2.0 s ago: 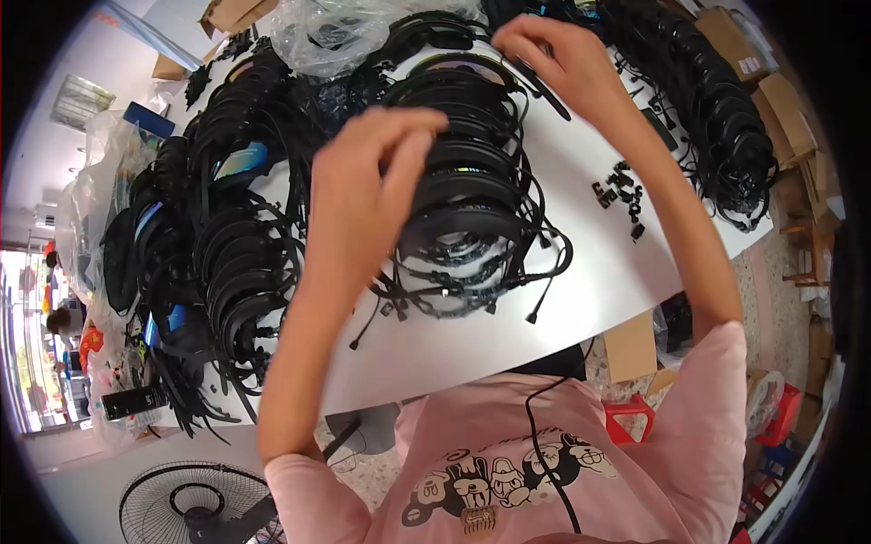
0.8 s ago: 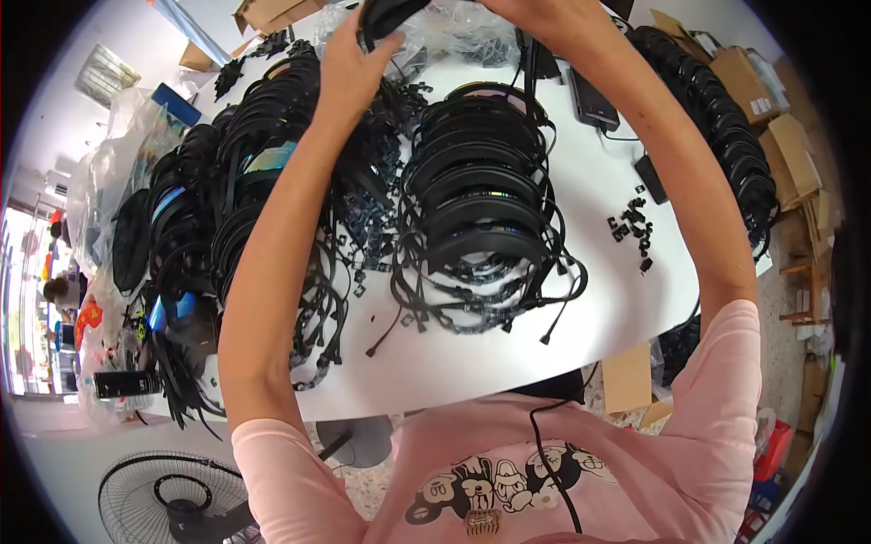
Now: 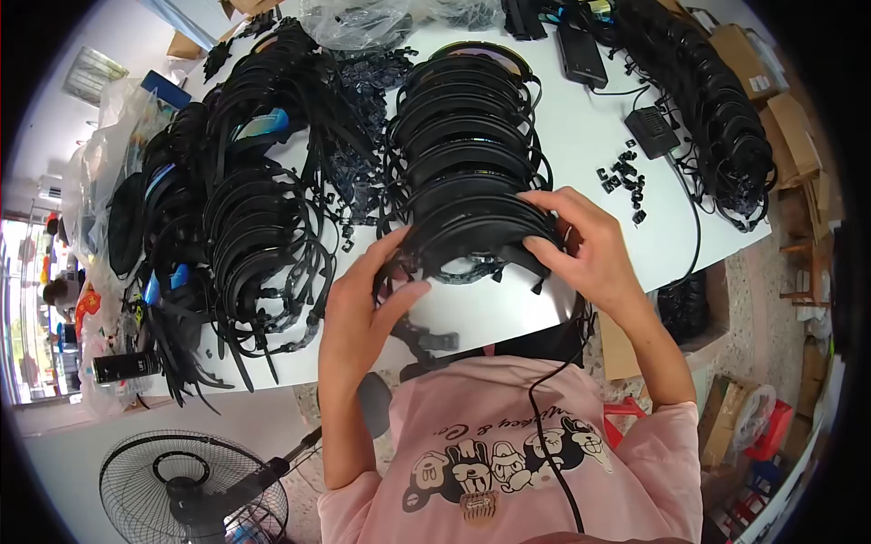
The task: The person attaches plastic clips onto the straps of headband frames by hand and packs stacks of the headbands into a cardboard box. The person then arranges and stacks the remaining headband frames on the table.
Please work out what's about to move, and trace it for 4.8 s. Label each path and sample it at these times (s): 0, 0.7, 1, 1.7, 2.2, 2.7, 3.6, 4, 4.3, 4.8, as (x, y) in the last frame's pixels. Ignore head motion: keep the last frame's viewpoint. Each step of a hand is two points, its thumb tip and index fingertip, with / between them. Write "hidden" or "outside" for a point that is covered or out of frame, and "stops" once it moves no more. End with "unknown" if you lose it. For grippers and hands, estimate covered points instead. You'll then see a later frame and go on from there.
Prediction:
black goggles with mirrored lens and straps: (474, 237) (462, 203) (465, 205) (464, 205) (469, 222) (471, 208) (472, 206) (469, 205) (477, 209) (478, 224)
black goggles with straps: (474, 212) (465, 187) stops
left hand: (420, 290)/(402, 231) (375, 285)/(366, 256) (392, 340)/(410, 316) (378, 279)/(374, 259) (368, 281)/(363, 257) (426, 274)/(414, 242) (498, 316)/(503, 299) (516, 310)/(521, 293) (511, 299)/(509, 284) (490, 279)/(489, 266)
right hand: (536, 246)/(529, 200) (583, 256)/(578, 230) (572, 313)/(564, 303) (423, 357)/(404, 347) (475, 334)/(473, 295) (493, 321)/(487, 287) (593, 337)/(577, 334) (587, 336)/(574, 330) (565, 303)/(554, 288) (529, 263)/(520, 257)

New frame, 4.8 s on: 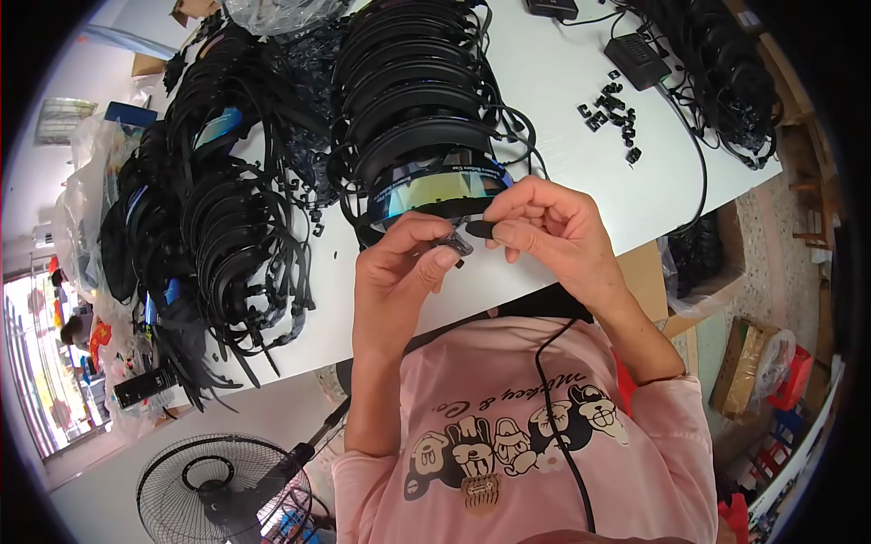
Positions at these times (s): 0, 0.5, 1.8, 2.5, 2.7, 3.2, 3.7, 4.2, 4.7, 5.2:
black goggles with mirrored lens and straps: (435, 188) (439, 189) (493, 193) (462, 184) (467, 184) (476, 184) (465, 187) (456, 181) (445, 185) (439, 188)
small black plastic clip: hidden hidden hidden hidden hidden hidden (606, 178) (565, 202) (539, 228) (505, 254)
left hand: (455, 249)/(454, 234) (448, 251)/(460, 245) (451, 246)/(445, 236) (477, 240)/(478, 225) (472, 240)/(474, 227) (486, 237)/(482, 227) (503, 247)/(507, 235) (511, 238)/(508, 226) (505, 247)/(500, 233) (510, 264)/(507, 234)
right hand: (497, 226)/(486, 219) (482, 234)/(468, 231) (510, 250)/(513, 249) (653, 151)/(653, 133) (645, 141)/(641, 117) (655, 153)/(650, 130) (612, 189)/(603, 171) (568, 208)/(571, 195) (535, 244)/(551, 221) (515, 246)/(520, 256)

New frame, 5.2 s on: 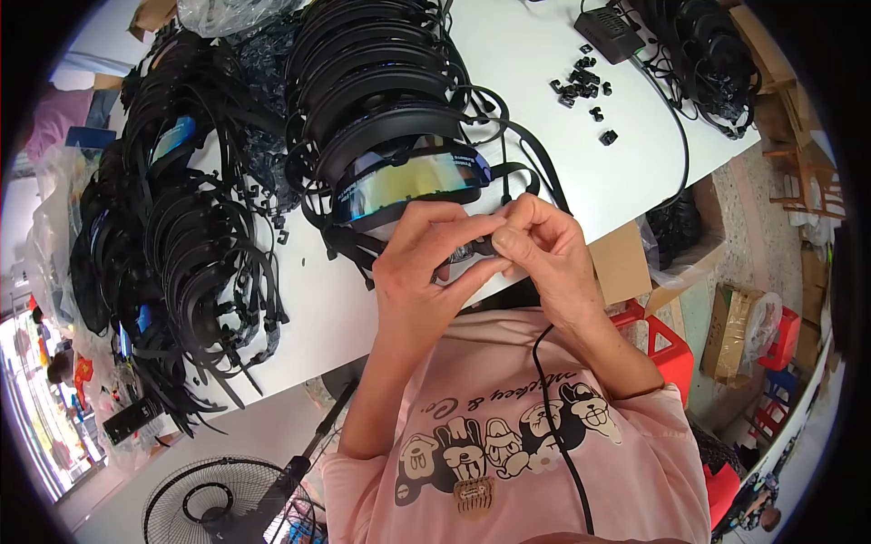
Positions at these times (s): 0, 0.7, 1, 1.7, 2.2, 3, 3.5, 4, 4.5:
black goggles with mirrored lens and straps: (408, 180) (412, 189) (408, 188) (395, 191) (395, 179) (392, 178) (386, 178) (377, 164) (364, 186)
black goggles with straps: (389, 131) (389, 131) (389, 131) (389, 131) (389, 131) (389, 131) (389, 131) (389, 131) (371, 144)
small black plastic clip: (487, 245) (459, 242) (466, 241) hidden hidden (430, 200) (450, 216) (431, 194) hidden
left hand: (493, 255)/(488, 223) (487, 240)/(467, 220) (484, 247)/(465, 223) (445, 268)/(445, 244) (443, 243)/(439, 235) (429, 217)/(418, 202) (443, 236)/(436, 222) (376, 211)/(376, 186) (389, 234)/(407, 215)
right hand: (497, 236)/(503, 245) (491, 219)/(500, 226) (501, 211)/(498, 221) (468, 256)/(472, 232) (469, 248)/(471, 231) (453, 201)/(462, 191) (444, 191)/(456, 189) (420, 325)/(400, 293) (465, 254)/(459, 237)

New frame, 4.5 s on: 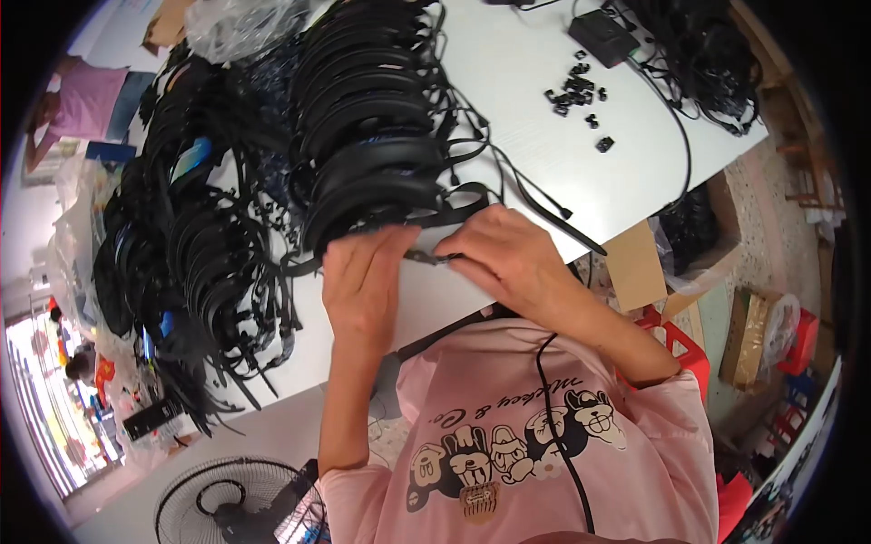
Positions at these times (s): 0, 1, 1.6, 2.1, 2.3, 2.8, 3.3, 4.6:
left hand: (389, 248)/(404, 230) (452, 280)/(455, 255) (407, 266)/(404, 248) (399, 263)/(403, 253) (403, 266)/(409, 256) (428, 262)/(414, 255) (423, 257)/(409, 246) (452, 256)/(453, 243)
right hand: (460, 266)/(453, 250) (574, 272)/(558, 262) (422, 238)/(409, 226) (421, 239)/(411, 235) (420, 245)/(409, 245) (439, 252)/(441, 245) (433, 257)/(442, 236) (556, 106)/(557, 94)

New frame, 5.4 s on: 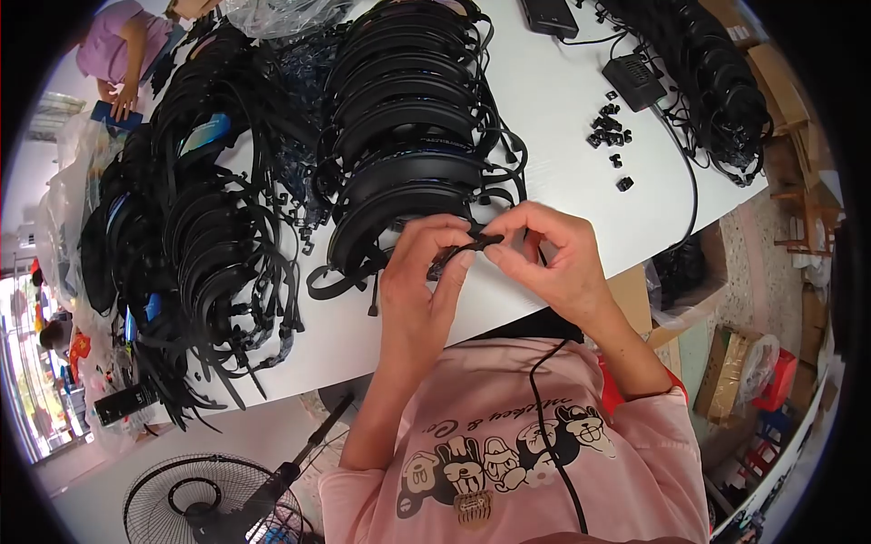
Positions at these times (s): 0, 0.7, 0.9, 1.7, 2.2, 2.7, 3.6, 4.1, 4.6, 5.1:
black goggles with mirrored lens and straps: (395, 211) (395, 211) (395, 211) (395, 211) (395, 211) (395, 211) (395, 211) (395, 211) (395, 211) (446, 171)
black goggles with straps: (408, 174) (408, 179) (409, 179) (389, 180) (404, 162) (398, 163) (403, 162) (407, 162) (409, 159) (452, 135)
small black plastic clip: (487, 239) (455, 264) (456, 259) (463, 265) (456, 233) (454, 223) (470, 231) hidden hidden hidden
left hand: (467, 252)/(464, 243) (483, 264)/(468, 241) (480, 267)/(466, 245) (453, 278)/(450, 259) (450, 246)/(437, 230) (441, 232)/(432, 213) (454, 246)/(457, 230) (448, 276)/(450, 238) (389, 246)/(320, 171) (426, 199)/(392, 120)
right hand: (494, 254)/(492, 237) (489, 248)/(488, 246) (499, 235)/(489, 241) (479, 275)/(468, 248) (481, 253)/(482, 239) (467, 235)/(477, 217) (472, 216)/(486, 212) (494, 223)/(488, 205) (478, 31)/(480, 8) (401, 10)/outside

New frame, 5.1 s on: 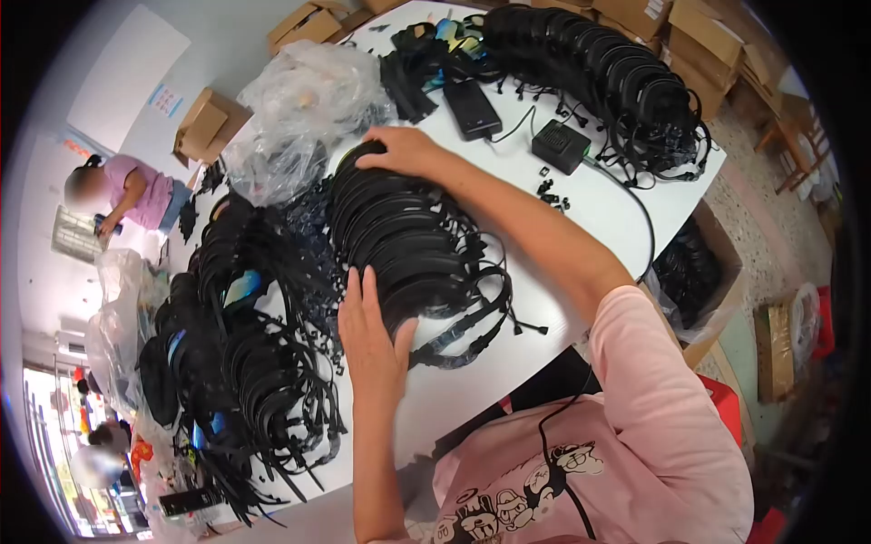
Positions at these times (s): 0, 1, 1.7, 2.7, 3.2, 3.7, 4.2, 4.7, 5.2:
black goggles with straps: (414, 269) (433, 274) (408, 274) (408, 274) (408, 274) (408, 274) (408, 274) (408, 274) (419, 281)
nested stack of black goggles: (388, 215) (389, 233) (382, 211) stops
left hand: (408, 321)/(368, 272) (406, 320)/(429, 308) (416, 322)/(426, 298) (401, 354)/(433, 347) (402, 346)/(434, 345) (403, 344)/(440, 351) (417, 346)/(449, 355) (407, 343)/(401, 321) (391, 261)/(356, 230)
right hand: (359, 167)/(366, 143) (358, 162)/(371, 149) (274, 110)/(277, 96) (645, 291)/(640, 287) (599, 330)/(594, 326) (577, 350)/(570, 351) (506, 353)/(499, 358) (458, 285)/(445, 238) (450, 307)/(431, 254)

